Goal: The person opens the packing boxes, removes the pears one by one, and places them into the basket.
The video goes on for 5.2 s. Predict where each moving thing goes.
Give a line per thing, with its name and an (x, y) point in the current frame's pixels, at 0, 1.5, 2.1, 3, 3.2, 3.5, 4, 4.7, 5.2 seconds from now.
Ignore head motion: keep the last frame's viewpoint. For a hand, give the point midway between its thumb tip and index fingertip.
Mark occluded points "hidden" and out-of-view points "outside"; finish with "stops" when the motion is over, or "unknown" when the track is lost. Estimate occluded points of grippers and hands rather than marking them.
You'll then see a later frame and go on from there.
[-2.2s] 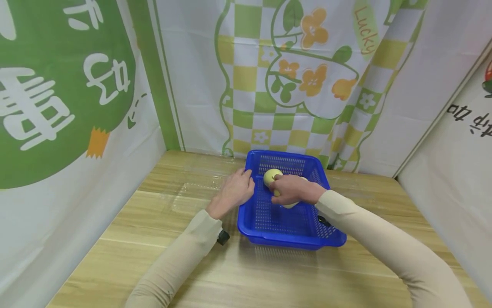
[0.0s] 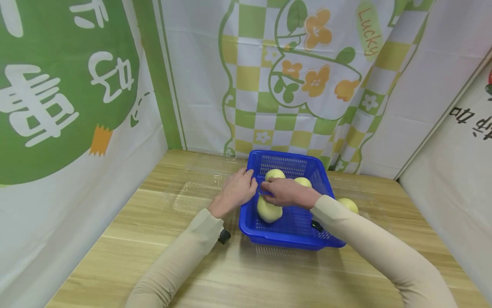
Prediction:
right hand: (258, 194) (286, 180) (298, 176) (322, 177) (325, 180) (328, 185) (331, 195) (329, 204) (327, 205)

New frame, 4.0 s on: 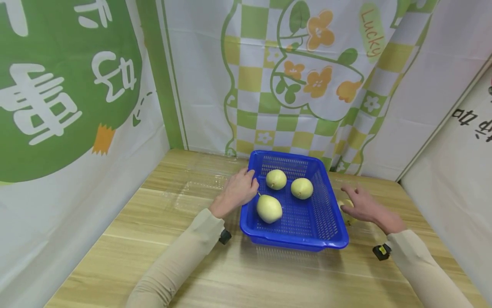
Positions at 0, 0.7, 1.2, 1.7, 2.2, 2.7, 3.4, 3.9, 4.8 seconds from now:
pale yellow pear: (349, 211) (346, 209) (344, 210) (342, 210) (343, 211) (343, 211) (349, 204) (350, 190) (333, 177)
right hand: (332, 196) (330, 205) (328, 206) (325, 205) (323, 203) (324, 207) (330, 202) (330, 189) (315, 177)

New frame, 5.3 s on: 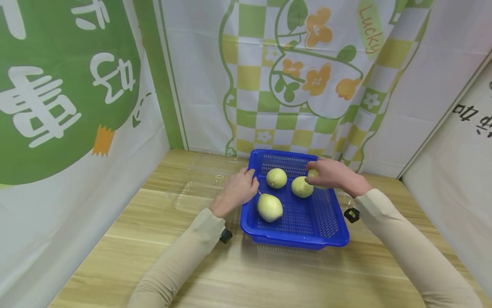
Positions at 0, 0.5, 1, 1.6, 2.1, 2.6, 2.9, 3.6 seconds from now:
pale yellow pear: (314, 175) (301, 179) (295, 189) (293, 195) (294, 202) (294, 204) (296, 207) (297, 208)
right hand: (298, 176) (284, 179) (276, 187) (274, 194) (275, 202) (275, 206) (275, 203) (280, 196)

